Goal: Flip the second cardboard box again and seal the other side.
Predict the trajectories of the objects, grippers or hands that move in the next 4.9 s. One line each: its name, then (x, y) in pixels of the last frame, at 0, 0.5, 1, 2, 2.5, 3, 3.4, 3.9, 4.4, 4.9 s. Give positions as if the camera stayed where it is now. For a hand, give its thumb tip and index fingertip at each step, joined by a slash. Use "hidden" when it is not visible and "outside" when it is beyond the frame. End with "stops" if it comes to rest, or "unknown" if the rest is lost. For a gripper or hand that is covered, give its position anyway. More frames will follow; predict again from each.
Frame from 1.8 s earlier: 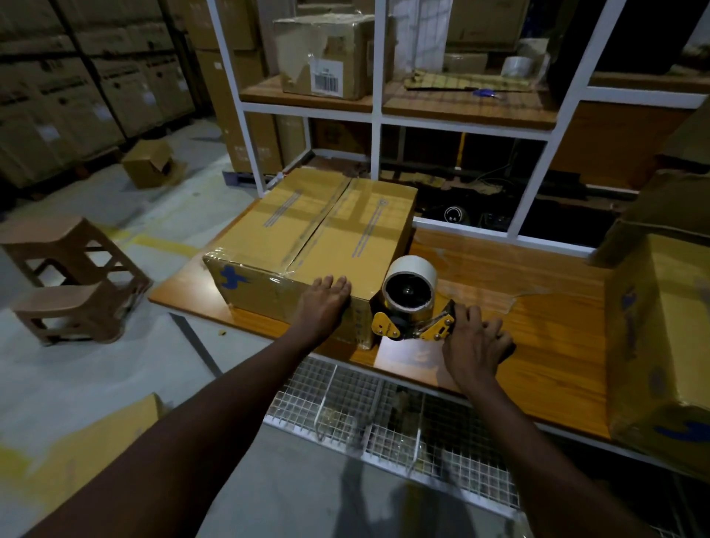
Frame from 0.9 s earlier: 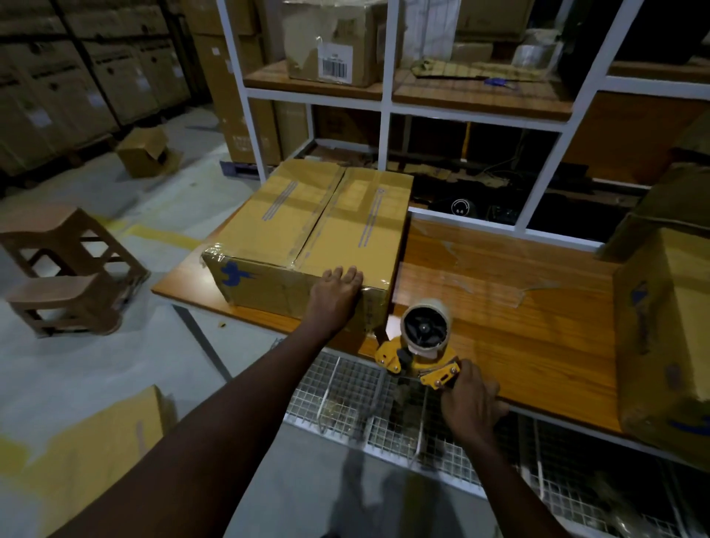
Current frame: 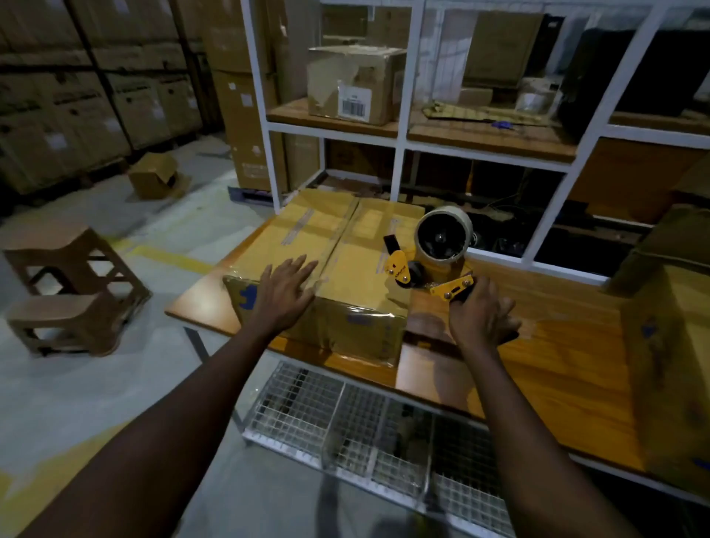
yellow tape dispenser gun: (442, 264) (329, 224) (323, 228) (365, 225) (406, 235) (455, 247) (494, 251) (524, 248) (526, 243) (505, 233)
left hand: (313, 285)/(313, 259) (209, 283)/(231, 266) (236, 290)/(249, 265) (274, 306)/(300, 279) (310, 306)/(341, 285) (340, 315)/(374, 292) (363, 325)/(401, 300) (421, 346)/(407, 307) (410, 308)/(416, 287) (395, 320)/(405, 295)
right hand: (461, 299)/(471, 286) (342, 253)/(356, 240) (335, 254)/(346, 243) (370, 256)/(385, 250) (407, 270)/(424, 262) (454, 288)/(473, 281) (495, 291)/(516, 282) (526, 284)/(548, 278) (530, 279)/(551, 270) (514, 268)/(531, 258)

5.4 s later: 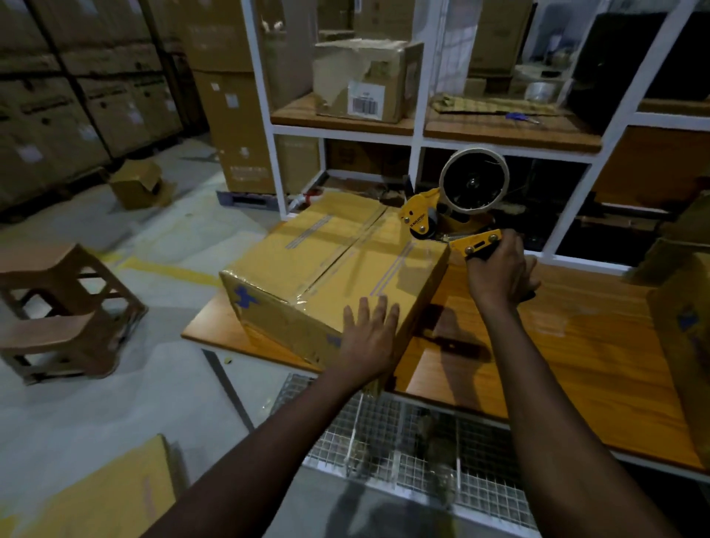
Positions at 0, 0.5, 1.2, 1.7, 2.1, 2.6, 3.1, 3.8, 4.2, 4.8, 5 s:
taped cardboard box with blue logo: (336, 277) (327, 280) (300, 273) (327, 279) (320, 274) (315, 271) stops
yellow tape dispenser gun: (465, 216) (383, 211) (449, 230) (411, 219) (305, 216) (262, 209) (265, 219) (268, 252) (283, 268) (285, 282) (285, 283)
left hand: (397, 342)/(393, 301) (242, 320)/(242, 279) (407, 323)/(375, 286) (361, 343)/(351, 308) (247, 335)/(259, 296) (214, 262)/(244, 274) (217, 265)/(223, 267) (200, 301)/(194, 302) (196, 324)/(192, 330) (216, 327)/(219, 341) (215, 325)/(216, 344)
right hand: (479, 250)/(494, 241) (401, 247)/(414, 233) (468, 261)/(481, 251) (432, 242)/(445, 235) (329, 239)/(340, 225) (287, 233)/(297, 216) (286, 244)/(297, 224) (291, 266)/(297, 257) (307, 281)/(308, 262) (317, 290)/(311, 266) (315, 290)/(311, 266)

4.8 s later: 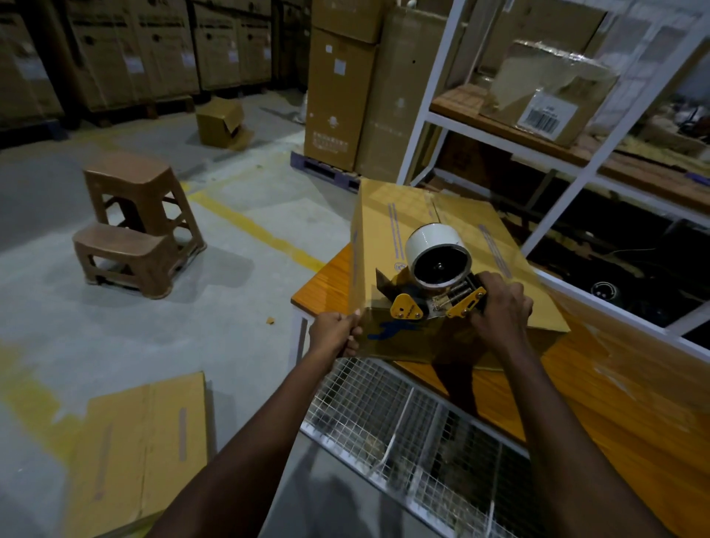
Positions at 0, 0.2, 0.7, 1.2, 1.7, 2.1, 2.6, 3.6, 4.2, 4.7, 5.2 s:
yellow tape dispenser gun: (439, 288) (438, 289) (439, 289) (435, 291) (471, 299) (493, 302) (532, 308) (552, 317) (574, 324) (573, 328) (597, 343)
left hand: (357, 311)/(356, 327) (358, 310)/(355, 329) (368, 340)/(362, 302) (375, 330)/(369, 304) (376, 321)/(369, 300) (408, 332)/(395, 302) (422, 346)/(402, 303) (466, 340)/(436, 296) (502, 359)/(481, 309) (509, 356)/(485, 306) (511, 358)/(483, 311)
right hand: (474, 309)/(476, 282) (471, 307)/(476, 281) (471, 308)/(477, 282) (475, 308)/(477, 283) (512, 318)/(514, 290) (537, 325)/(539, 295) (568, 330)/(571, 301) (588, 344)/(593, 314) (613, 350)/(618, 321) (609, 358)/(614, 328) (636, 373)/(639, 347)

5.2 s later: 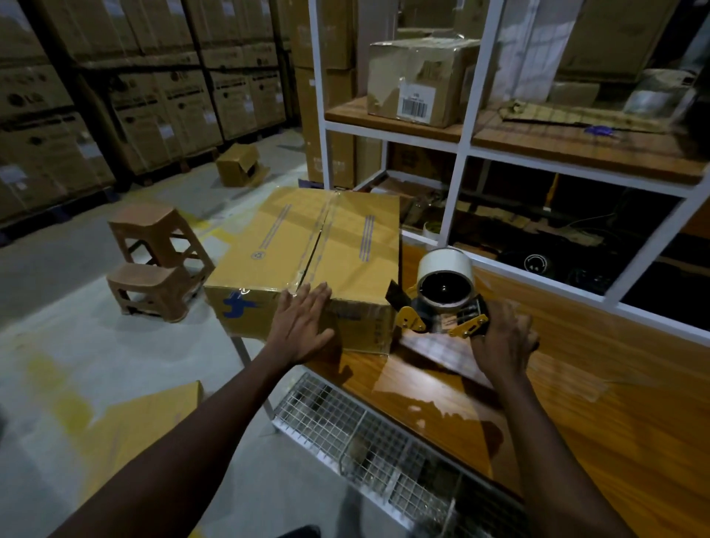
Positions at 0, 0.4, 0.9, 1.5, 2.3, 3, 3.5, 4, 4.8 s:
yellow tape dispenser gun: (446, 308) (455, 309) (449, 325) (435, 326) (454, 347) (428, 324) (423, 325) (453, 335) (507, 359)
left hand: (333, 325)/(326, 287) (365, 330)/(364, 287) (366, 329)/(367, 288) (372, 333)/(369, 287) (367, 323)/(366, 286) (368, 328)/(368, 288) (368, 319)/(367, 284) (368, 306)/(362, 288) (383, 312)/(370, 284)
right hand: (483, 334)/(486, 309) (483, 338)/(488, 312) (482, 358)/(489, 332) (451, 362)/(466, 337) (463, 379)/(478, 364) (460, 355)/(469, 332) (440, 358)/(455, 339) (476, 369)/(489, 359) (519, 394)/(543, 388)

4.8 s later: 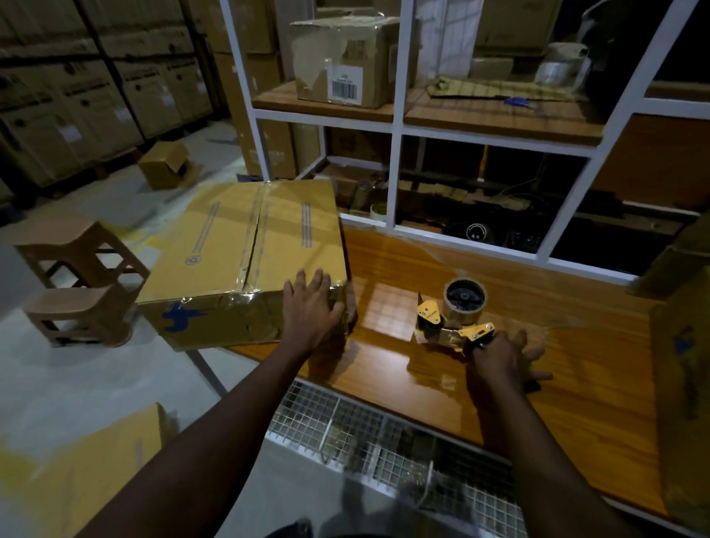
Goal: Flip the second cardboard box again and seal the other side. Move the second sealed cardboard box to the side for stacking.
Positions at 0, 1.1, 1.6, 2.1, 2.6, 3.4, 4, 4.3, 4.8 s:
yellow tape dispenser gun: (461, 325) (463, 346) stops
left hand: (340, 299)/(323, 274) (138, 281)/(149, 271) (139, 319)/(140, 296) (161, 314)/(166, 282) (160, 314)/(179, 296) (192, 301)/(206, 266) (231, 299)/(237, 259) (266, 295)/(273, 262) (318, 292)/(318, 256)
right hand: (476, 355)/(494, 346) (207, 282)/(216, 267) (189, 283)/(191, 281) (192, 286)/(193, 282) (188, 288)/(192, 283) (221, 266)/(229, 242) (286, 263)/(301, 252) (301, 283)/(316, 274) (345, 280)/(331, 268)

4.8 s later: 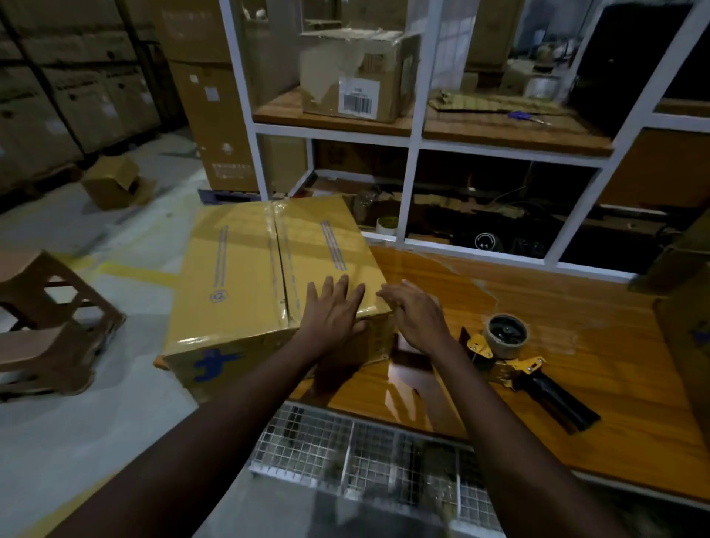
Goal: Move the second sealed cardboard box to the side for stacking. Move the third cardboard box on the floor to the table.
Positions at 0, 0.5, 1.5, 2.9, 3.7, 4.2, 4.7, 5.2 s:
taped cardboard box with blue logo: (277, 288) (285, 289) (292, 286) (331, 313) outside outside hidden hidden
left hand: (366, 320)/(359, 280) (388, 319)/(362, 292) (278, 332)/(275, 299) (266, 382)/(241, 337) outside outside (282, 318)/(255, 270) outside
right hand: (395, 304)/(377, 293) (401, 318)/(382, 299) (384, 321)/(385, 299) (405, 387)/(438, 342) outside outside (380, 288)/(390, 253) outside

